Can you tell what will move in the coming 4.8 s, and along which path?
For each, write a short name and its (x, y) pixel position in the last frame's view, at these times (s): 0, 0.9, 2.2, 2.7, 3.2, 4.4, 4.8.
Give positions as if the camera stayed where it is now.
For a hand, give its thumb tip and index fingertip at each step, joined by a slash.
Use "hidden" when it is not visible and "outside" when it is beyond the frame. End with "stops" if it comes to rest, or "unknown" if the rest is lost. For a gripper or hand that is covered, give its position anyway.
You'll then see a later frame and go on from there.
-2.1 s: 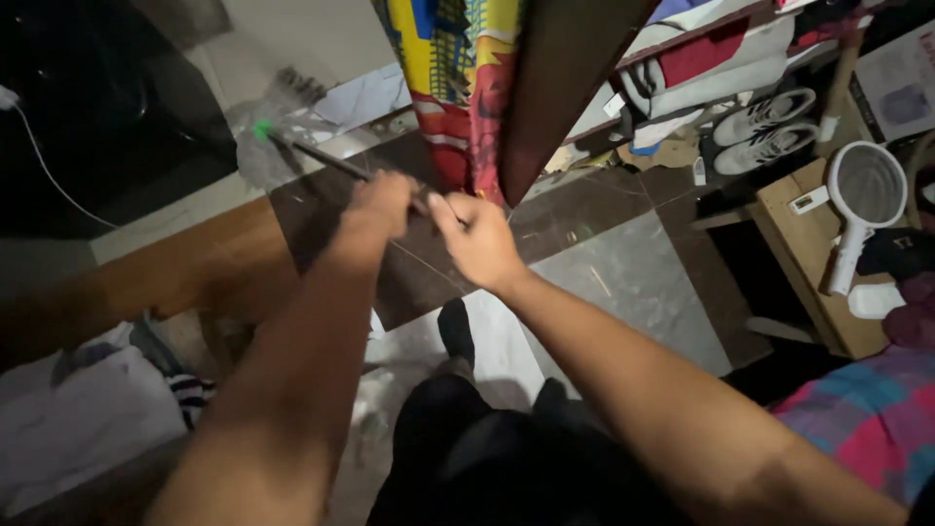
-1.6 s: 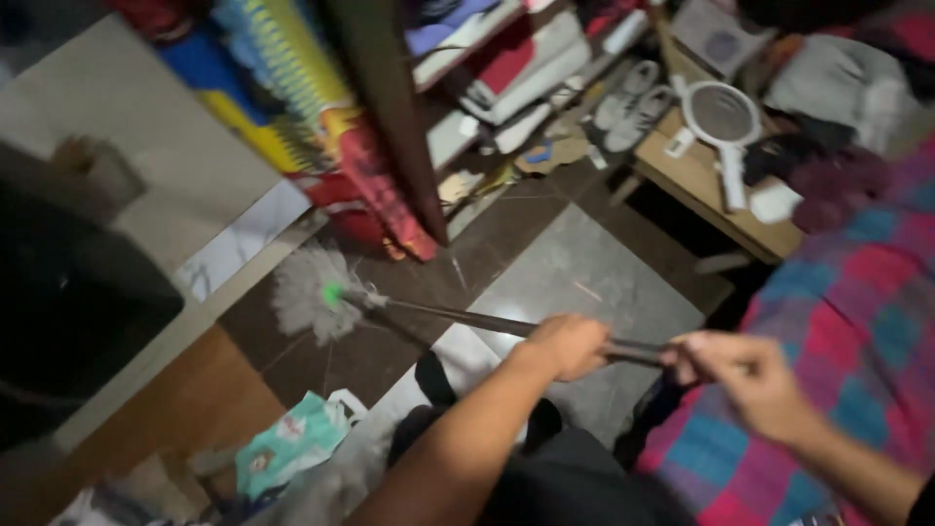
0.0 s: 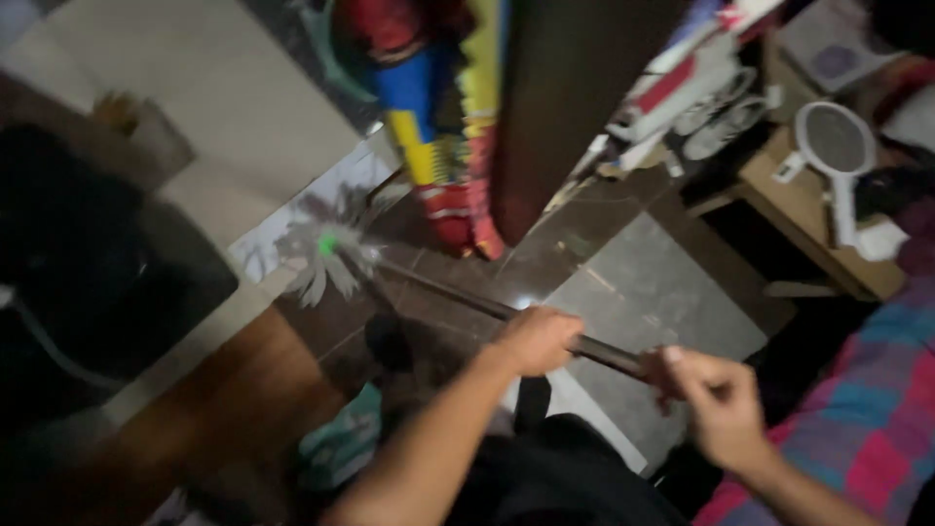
grey string mop with metal handle: (446, 292) (327, 217) (239, 214) (393, 273) (81, 118) (56, 24) (238, 122)
left hand: (570, 347)/(568, 340) (420, 278)/(429, 270) (332, 272)/(330, 262) (524, 355)/(517, 346) (212, 202)/(213, 184) (192, 84)/(190, 78) (348, 203)/(356, 198)
right hand: (673, 355)/(653, 379) (476, 263)/(484, 291) (322, 276)/(340, 285) (616, 370)/(600, 371) (129, 152)/(163, 176) (83, 12)/(107, 52) (370, 183)/(366, 211)

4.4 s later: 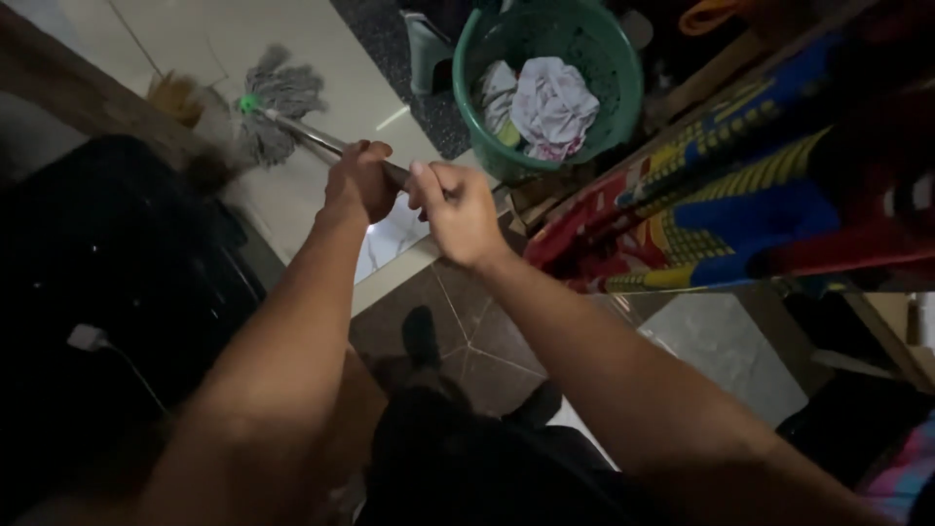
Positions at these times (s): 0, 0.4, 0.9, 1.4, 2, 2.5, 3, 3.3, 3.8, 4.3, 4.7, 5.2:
grey string mop with metal handle: (316, 137) (503, 259) (497, 254) (267, 96) (567, 300) (340, 102) (337, 128) (470, 321) (367, 242) (232, 102) (258, 367) (262, 391)
left hand: (399, 176)/(393, 167) (584, 337)/(587, 328) (595, 340)/(601, 333) (356, 166)/(351, 151) (676, 411)/(676, 402) (405, 204)/(406, 184) (413, 217)/(422, 208) (529, 440)/(536, 433) (409, 358)/(419, 354) (297, 195)/(304, 187) (291, 495)/(302, 496) (254, 501)/(253, 509)
right hand: (422, 176)/(425, 211) (704, 381)/(682, 398) (719, 374)/(694, 401) (360, 152)/(364, 183) (834, 484)/(801, 517) (437, 200)/(430, 228) (441, 223)/(432, 250) outside (449, 426)/(429, 421) (250, 207)/(249, 233) outside outside

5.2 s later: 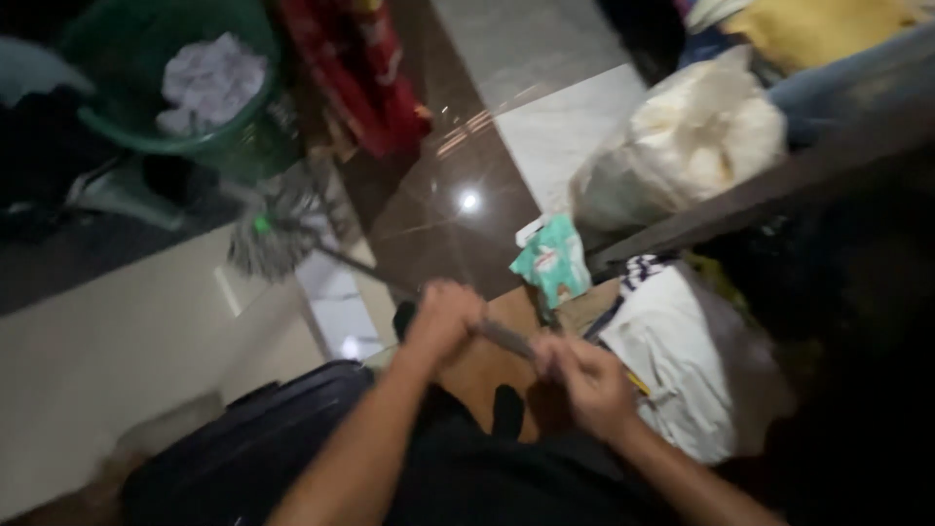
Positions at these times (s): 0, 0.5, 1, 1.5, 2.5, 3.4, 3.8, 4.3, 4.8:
grey string mop with metal handle: (358, 266) (288, 234) (448, 317) (230, 198) (299, 249) (446, 336) (115, 251) (168, 198) (342, 179)
left hand: (474, 324)/(480, 325) (387, 281)/(380, 278) (566, 374)/(560, 359) (323, 235)/(330, 221) (390, 289)/(392, 282) (585, 369)/(579, 359) (239, 269)/(239, 253) (311, 229)/(310, 214) (498, 190)/(491, 182)
right hand: (556, 347)/(539, 365) (417, 299)/(418, 324) (694, 393)/(686, 430) (342, 200)/(346, 234) (453, 298)/(442, 313) (721, 363)/(717, 403) (234, 266)/(254, 286) (295, 173)/(314, 203) (567, 120)/(574, 159)

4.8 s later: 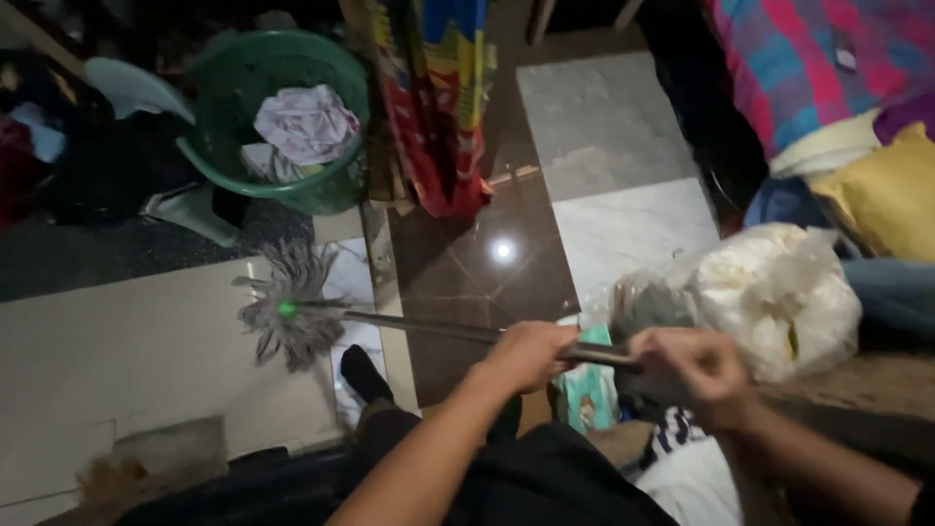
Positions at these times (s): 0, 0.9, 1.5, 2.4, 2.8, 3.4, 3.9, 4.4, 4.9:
grey string mop with metal handle: (416, 326) (176, 266) (219, 271) (276, 283) (192, 273) outside (274, 278) (14, 288) (111, 302)
left hand: (566, 365)/(561, 353) (308, 300)/(308, 298) (351, 307)/(353, 299) (424, 309)/(425, 302) (328, 304)/(331, 295) (128, 263)/(117, 252) (457, 293)/(453, 284) (171, 291)/(172, 280) (274, 303)/(278, 297)
right hand: (659, 342)/(658, 379) (309, 271)/(322, 290) (374, 293)/(388, 314) (472, 279)/(488, 312) (329, 279)/(343, 308) (47, 239)/(89, 256) (468, 259)/(491, 296) (99, 283)/(133, 295) (228, 292)/(253, 310)

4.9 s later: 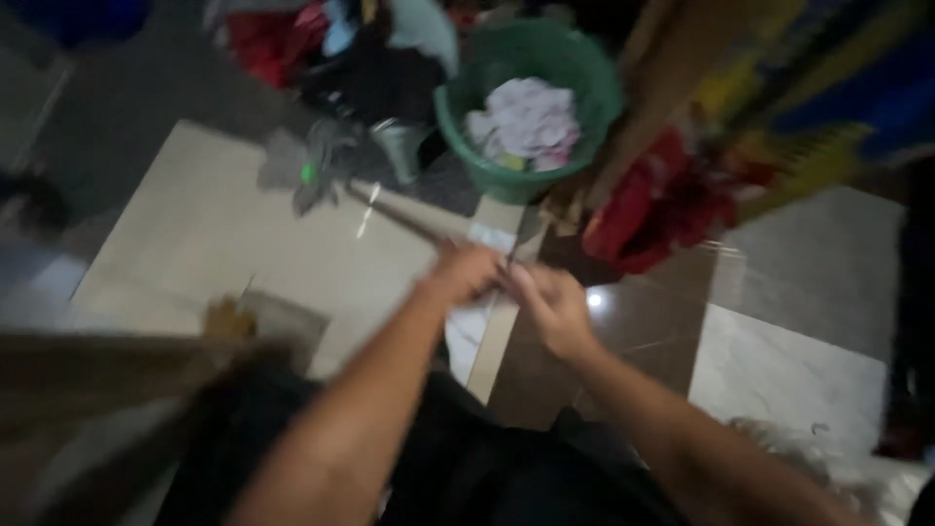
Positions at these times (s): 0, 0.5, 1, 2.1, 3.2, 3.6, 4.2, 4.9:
grey string mop with metal handle: (397, 218) (524, 269) (297, 129) (370, 158) (484, 243) (207, 122) (466, 197) (210, 170)
left hand: (494, 281)/(496, 276) (654, 355)/(656, 341) (367, 153)/(361, 137) (443, 224)/(446, 201) (607, 326)/(610, 314) (302, 155)/(294, 143) (632, 228)/(626, 221) (321, 203)/(325, 200)
right hand: (518, 274)/(518, 296) (747, 361)/(737, 388) (350, 114)/(363, 145) (464, 204)/(467, 231) (686, 316)/(666, 332) (272, 108)/(287, 137) (707, 214)/(697, 221) (304, 159)/(317, 183)

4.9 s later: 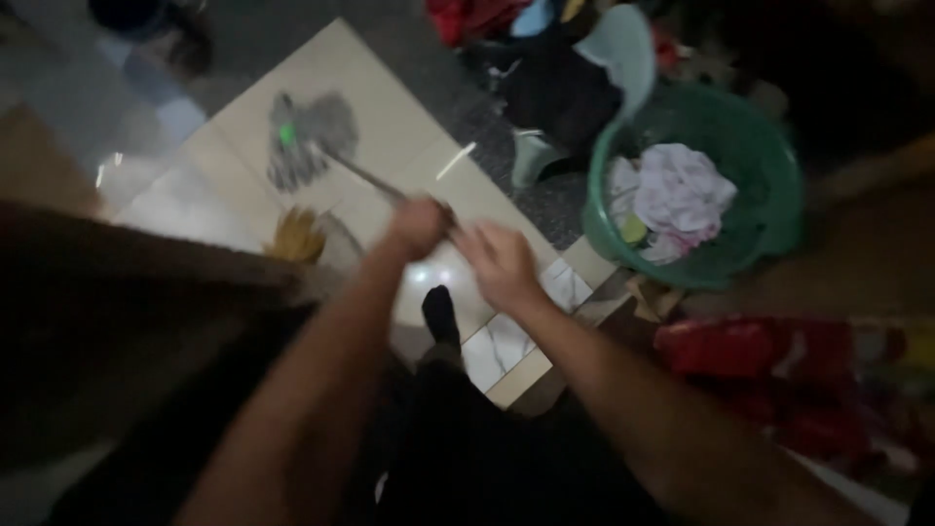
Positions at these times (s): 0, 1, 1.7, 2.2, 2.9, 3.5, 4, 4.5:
grey string mop with metal handle: (368, 178) (555, 252) (247, 118) (533, 220) (208, 87) (539, 226) (314, 121) (359, 149)
left hand: (447, 235)/(451, 231) (700, 325)/(689, 314) (337, 160)/(333, 149) (713, 289)/(690, 281) (307, 143)/(299, 124) (702, 312)/(683, 295) (412, 182)/(410, 174) (465, 201)/(455, 192)
right hand: (469, 236)/(468, 260) (817, 334)/(790, 351) (325, 125)/(335, 157) (835, 280)/(798, 300) (278, 93)/(294, 120) (824, 302)/(798, 315) (435, 153)/(431, 176) (513, 165)/(501, 194)

